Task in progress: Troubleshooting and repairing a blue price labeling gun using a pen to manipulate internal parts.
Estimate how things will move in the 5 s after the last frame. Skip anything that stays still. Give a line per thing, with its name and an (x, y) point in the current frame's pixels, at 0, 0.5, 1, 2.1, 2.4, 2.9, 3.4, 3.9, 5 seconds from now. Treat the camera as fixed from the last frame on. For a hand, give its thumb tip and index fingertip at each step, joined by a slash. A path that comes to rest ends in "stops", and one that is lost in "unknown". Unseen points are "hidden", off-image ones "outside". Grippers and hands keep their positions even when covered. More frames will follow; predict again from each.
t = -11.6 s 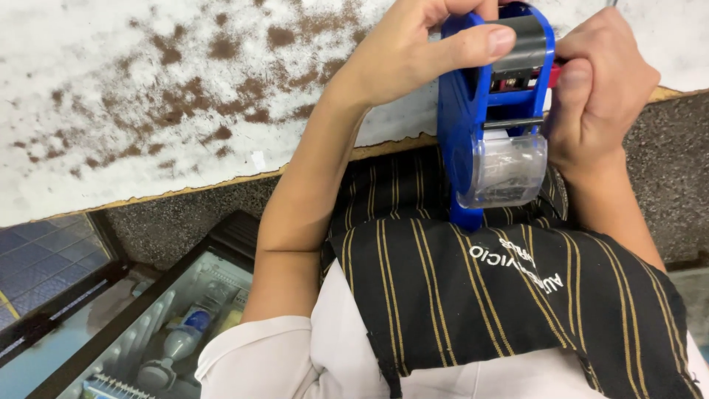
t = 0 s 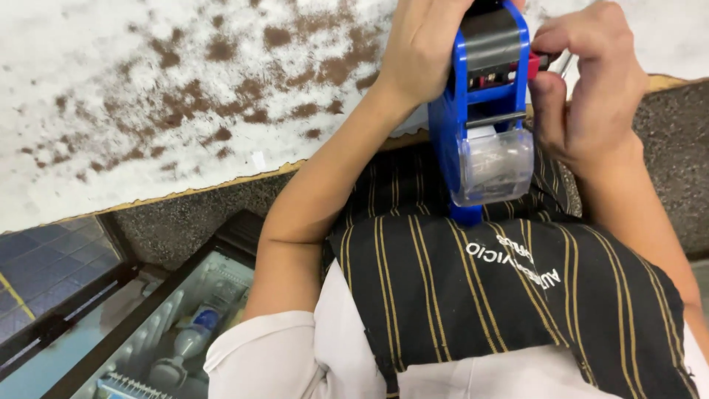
blue price labeling gun: (485, 104) (488, 97) (504, 101) (484, 107) (489, 99) (483, 106) (484, 110) stops
clear ballpoint pen: (567, 60) (588, 26) outside (618, 3) (634, 4) (622, 19) (628, 20) (632, 14) (626, 19)
right hand: (549, 76)/(548, 43) (561, 64)/(548, 33) (591, 53)/(552, 49) (575, 83)/(551, 38) (556, 68)/(544, 39) (546, 73)/(537, 43) (557, 61)/(526, 44) (566, 66)/(533, 46) (574, 76)/(554, 47)

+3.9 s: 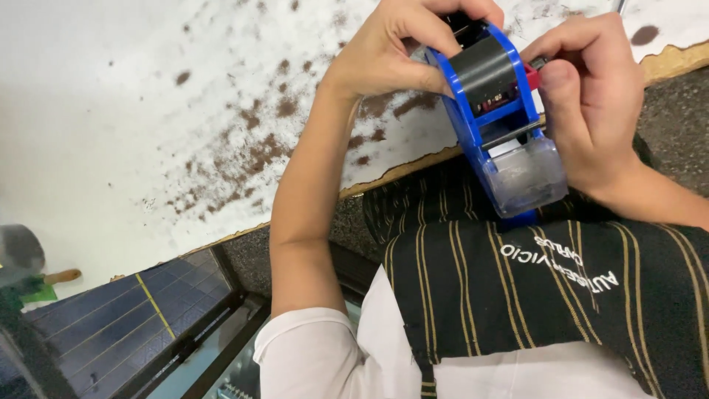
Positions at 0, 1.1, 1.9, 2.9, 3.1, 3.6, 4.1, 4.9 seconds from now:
blue price labeling gun: (497, 117) (498, 120) (502, 120) (510, 105) stops
clear ballpoint pen: (620, 8) (606, 17) (610, 22) (644, 41) (607, 62) (613, 73) (613, 89) (616, 90)
left hand: (463, 89)/(473, 78) (463, 92)/(470, 70) (465, 96)/(474, 75) (469, 81)/(478, 44) (470, 78)/(486, 54) (471, 78)/(487, 58) stops
right hand: (560, 67)/(538, 53) (564, 76)/(551, 52) (560, 47)/(545, 81) (656, 50)/(627, 31) (565, 70)/(565, 59) (562, 80)/(564, 63) (566, 91)/(586, 77) (565, 91)/(587, 83)

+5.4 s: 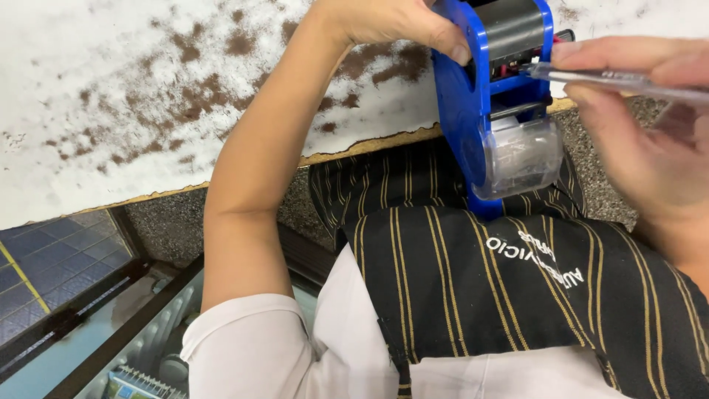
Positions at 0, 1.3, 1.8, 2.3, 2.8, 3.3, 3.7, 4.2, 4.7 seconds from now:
clear ballpoint pen: (625, 83) (622, 105) (624, 80) (624, 87) (623, 90) (624, 80) (619, 80) (614, 93) (623, 88)
left hand: (467, 56)/(477, 41) (466, 60)/(476, 38) (464, 57)/(477, 36) (464, 60)/(478, 33) (465, 56)/(484, 22) (464, 57)/(475, 32) (463, 58)/(475, 39) (462, 59)/(471, 47) (465, 57)/(475, 42)
right hand: (564, 81)/(578, 70) (568, 87)/(611, 87) (566, 76)/(567, 69) (571, 79)/(581, 71) (566, 87)/(607, 73) (572, 77)/(583, 71) (566, 78)/(560, 69) (567, 86)/(584, 81) (563, 80)/(562, 65)

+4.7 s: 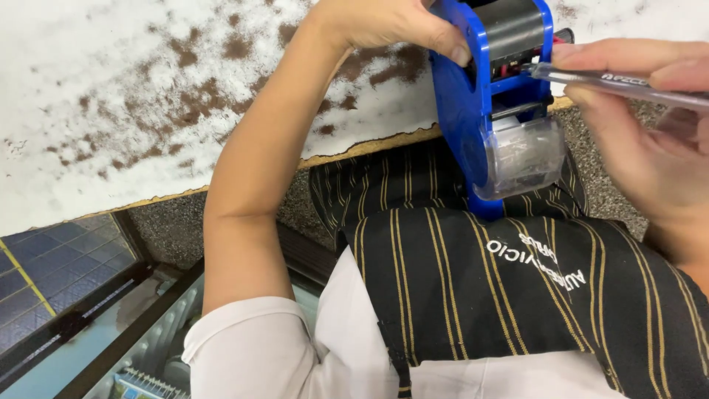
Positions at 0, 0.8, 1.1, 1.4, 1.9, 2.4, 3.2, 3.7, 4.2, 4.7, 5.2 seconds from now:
clear ballpoint pen: (627, 86) (634, 80) (633, 73) (639, 75) (636, 81) (637, 91) (637, 73) (649, 82) (643, 121) (643, 94) (645, 84)
left hand: (465, 56)/(475, 41) (466, 58)/(478, 29) (466, 57)/(476, 32) (465, 57)/(475, 35) (464, 59)/(476, 36) (467, 58)/(480, 32) (466, 58)/(478, 32) (467, 60)/(476, 7) (471, 56)/(484, 11) (467, 58)/(481, 12) (470, 63)/(489, 25)
right hand: (565, 79)/(564, 64) (577, 77)/(623, 71) (583, 68)/(609, 62) (590, 73)/(597, 69) (584, 79)/(648, 68) (582, 80)/(600, 69) (589, 75)/(660, 52) (582, 75)/(580, 61) (588, 102)/(656, 109) (583, 81)/(593, 67) (593, 81)/(618, 80)

